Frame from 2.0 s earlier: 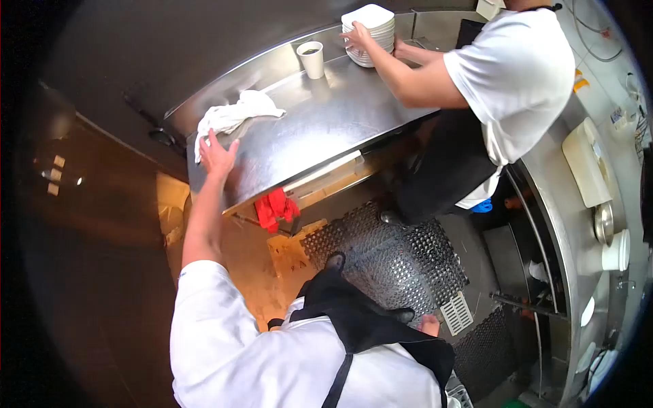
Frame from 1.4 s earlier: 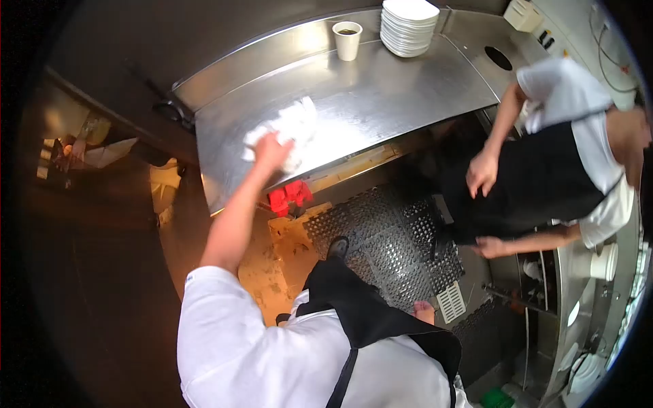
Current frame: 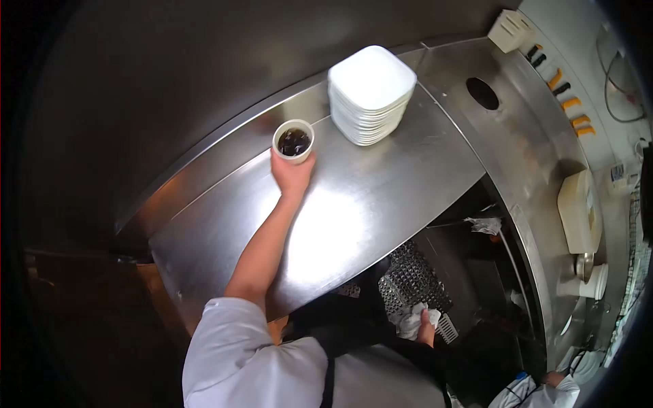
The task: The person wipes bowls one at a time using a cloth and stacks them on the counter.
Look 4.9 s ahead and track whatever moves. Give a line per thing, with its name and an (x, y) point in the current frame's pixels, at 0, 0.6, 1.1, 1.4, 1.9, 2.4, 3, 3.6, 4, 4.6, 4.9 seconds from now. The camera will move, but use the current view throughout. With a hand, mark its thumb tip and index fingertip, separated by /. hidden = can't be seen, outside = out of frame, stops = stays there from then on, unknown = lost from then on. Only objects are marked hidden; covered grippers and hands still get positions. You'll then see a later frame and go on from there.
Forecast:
white cloth: (414, 321) (450, 281) (467, 161) (408, 99) (359, 128) (254, 117) (250, 94) (367, 67) (390, 145) (253, 173) (244, 106)
paper cup of dark drink: (294, 143) (425, 114) (427, 93) stops
stack of white square bowls: (370, 94) (370, 94) (370, 94) (363, 94) (304, 126) (303, 137) stops
white square bowl: (372, 79) (372, 79) (372, 79) (363, 80) (290, 114) (279, 120) (279, 120) (285, 113) (295, 109) (210, 167) (160, 202)
left hand: (313, 152)/(287, 142) (444, 125)/(425, 107) (396, 158)/(377, 146) (346, 86)/(328, 78) (269, 139)/(260, 115) (310, 151)/(251, 138) (307, 145)/(248, 127) (314, 146)/(307, 140) (285, 115)/(288, 122) (234, 200)/(232, 170) (201, 248)/(201, 228)
right hand: (427, 309)/(420, 308) (452, 269)/(448, 270) (464, 189)/(466, 164) (400, 92)/(404, 79) (343, 123)/(350, 106) (253, 133)/(272, 124) (264, 104)/(276, 88) (416, 36)/(372, 24) (445, 142)/(408, 115) (212, 218)/(210, 185) (221, 157)/(217, 153)

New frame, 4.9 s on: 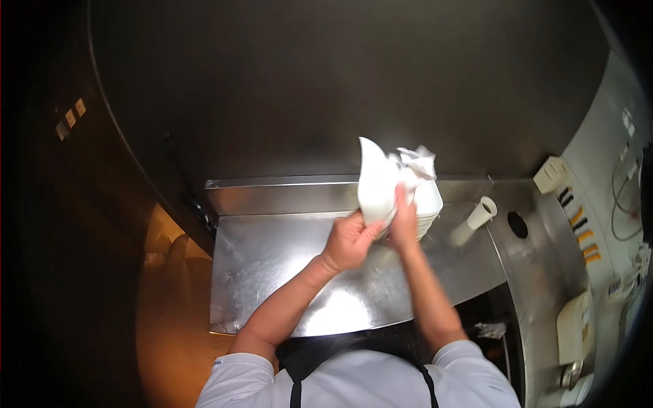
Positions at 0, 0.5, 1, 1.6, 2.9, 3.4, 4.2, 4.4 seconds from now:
white cloth: (413, 169) (350, 257) (372, 268) (374, 290) (360, 257) (315, 247) (314, 255) (306, 259)
white square bowl: (375, 184) (349, 195) (275, 232) stops
white square bowl: hidden (419, 194) (419, 194) (419, 193) (338, 203) (329, 276) (325, 262) (323, 262)
left hand: (380, 224)/(384, 214) (347, 235)/(358, 221) (278, 256)/(280, 255) (431, 216)/(422, 213) (357, 235)/(354, 228) (324, 294)/(325, 290) (331, 298)/(320, 289) (323, 293)/(299, 269)
right hand: (399, 187)/(384, 185) (357, 214)/(340, 211) (392, 240)/(366, 242) (389, 259)/(366, 261) (364, 213)/(348, 223) (320, 266)/(316, 251) (315, 277)/(320, 259) (301, 282)/(308, 270)

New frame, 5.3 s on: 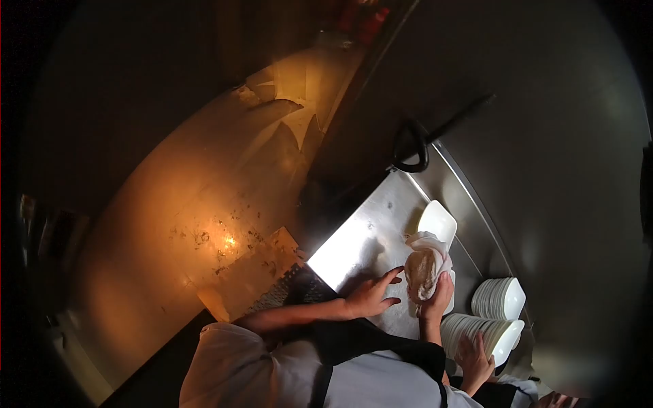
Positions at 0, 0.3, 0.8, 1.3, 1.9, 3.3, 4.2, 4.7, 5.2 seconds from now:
white cloth: (425, 265) (421, 257) (442, 270) (435, 258) (467, 284) (457, 322) (472, 361) (552, 316) (532, 288)
white square bowl: (445, 293) (445, 293) (445, 293) (421, 274) (435, 285) (445, 233) (439, 229) stops
white square bowl: (514, 299) (514, 299) (514, 299) (514, 299) (514, 299) (514, 299) (515, 303) (518, 328) (513, 320)
left hand: (398, 303)/(400, 266) (396, 293)/(398, 267) (417, 290)/(411, 269) (409, 279)/(398, 255) (404, 316)/(421, 281) (426, 252)/(430, 246) (512, 324)/(507, 318) (509, 347)/(515, 340) (494, 345)/(504, 341)
right hand: (444, 273)/(432, 264) (445, 266)/(434, 262) (420, 281)/(435, 275) (418, 280)/(431, 266) (490, 289)/(478, 271) (478, 326)/(470, 310) (484, 366)/(485, 352) (549, 331)/(551, 321) (514, 306)/(509, 295)

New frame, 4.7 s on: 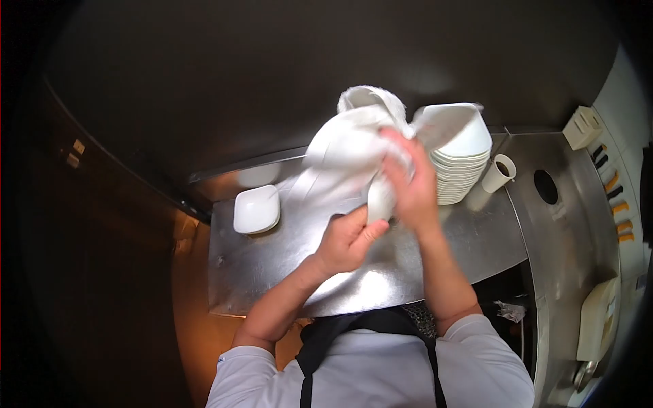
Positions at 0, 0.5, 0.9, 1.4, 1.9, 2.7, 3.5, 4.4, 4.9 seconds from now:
white cloth: (352, 138) (347, 142) (326, 259) (299, 239) (302, 236) (319, 238) (327, 212) (364, 241) (464, 241)
white square bowl: (382, 194) (326, 208) (306, 228) (309, 248) (309, 245) (334, 249) (255, 206) stops
left hand: (383, 231)/(388, 212) (327, 259)/(337, 242) (304, 260)/(312, 251) (305, 275)/(301, 271) (308, 270)/(292, 259) (332, 261)/(335, 249) (266, 229)/(268, 215) (295, 242)/(291, 221) (424, 194)/(417, 185)
right hand: (385, 152)/(384, 136) (352, 181)/(333, 180) (347, 230)/(326, 227) (300, 257)/(304, 243) (295, 254)/(303, 241) (313, 251)/(319, 237) (315, 228)/(318, 223) (352, 255)/(362, 239) (485, 234)/(475, 226)

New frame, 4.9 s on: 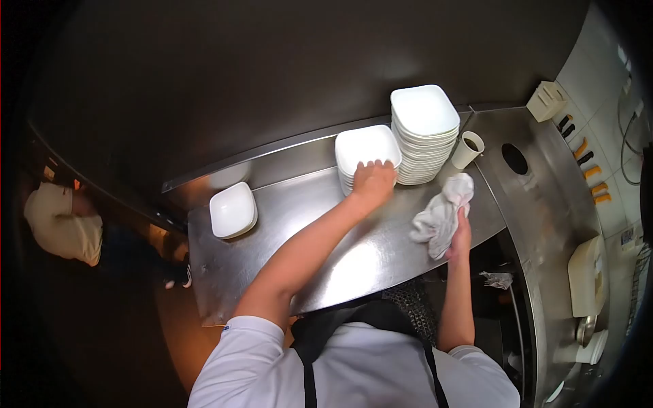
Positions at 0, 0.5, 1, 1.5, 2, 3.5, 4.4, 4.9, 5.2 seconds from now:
white cloth: (442, 216) (390, 139) (307, 148) (296, 188) (327, 138) (290, 231) (301, 211) (289, 244) (344, 193)
white square bowl: (367, 149) (370, 169) (314, 188) (293, 212) (307, 192) (299, 225) (295, 238) (307, 232) (309, 237)
left hand: (398, 175)/(390, 167) (391, 168)/(396, 155) (316, 213)/(322, 203) (288, 222)/(295, 209) (308, 235)/(313, 221) (315, 253)/(275, 234) (311, 265)/(285, 235) (307, 256)/(262, 239) (320, 260)/(317, 237)
right hand: (463, 207)/(450, 201) (410, 165)/(417, 141) (315, 166)/(316, 150) (297, 204)/(299, 179) (329, 159)/(312, 158) (287, 248)/(289, 238) (294, 216)/(301, 191) (283, 244)/(290, 240) (366, 178)/(347, 176)

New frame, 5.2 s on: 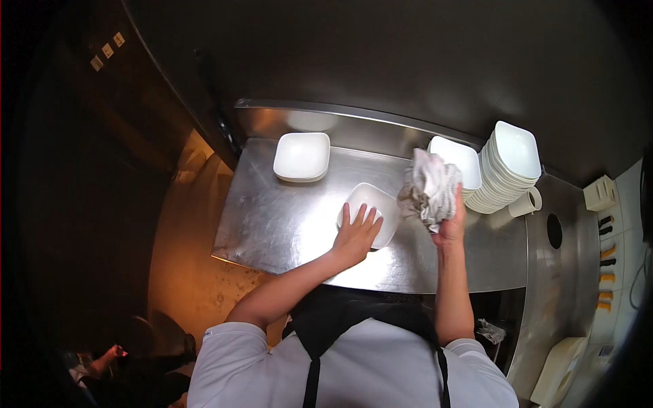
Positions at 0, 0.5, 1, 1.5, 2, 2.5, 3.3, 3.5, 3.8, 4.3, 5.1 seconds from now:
white cloth: (431, 189) (434, 175) (396, 223) (403, 238) (409, 246) (436, 172) (382, 224) (393, 208) (389, 211) (391, 213) (392, 217)
white square bowl: (370, 214) (413, 215) (301, 149) stops
white square bowl: (458, 162) (458, 162) (458, 162) (458, 162) (459, 164) (421, 199) (351, 186) (350, 205) (352, 211) (355, 198) (355, 198)
left hand: (370, 241)/(379, 218) (414, 256)/(423, 234) (315, 179)/(320, 167) (409, 189)/(407, 151) (468, 183)/(460, 183) (419, 218)/(422, 207) (348, 220)/(359, 209) (339, 235)/(350, 230) (353, 241)/(361, 224) (385, 233)/(389, 211) (374, 229)/(377, 230)
right hand: (459, 185)/(439, 175) (438, 185)/(424, 178) (420, 203)/(393, 206) (424, 219)/(400, 222) (431, 225)/(412, 230) (451, 172)/(436, 165) (409, 197)/(388, 192) (409, 193)/(400, 191) (387, 201)/(393, 196) (378, 219)/(388, 210) (373, 236)/(397, 208)

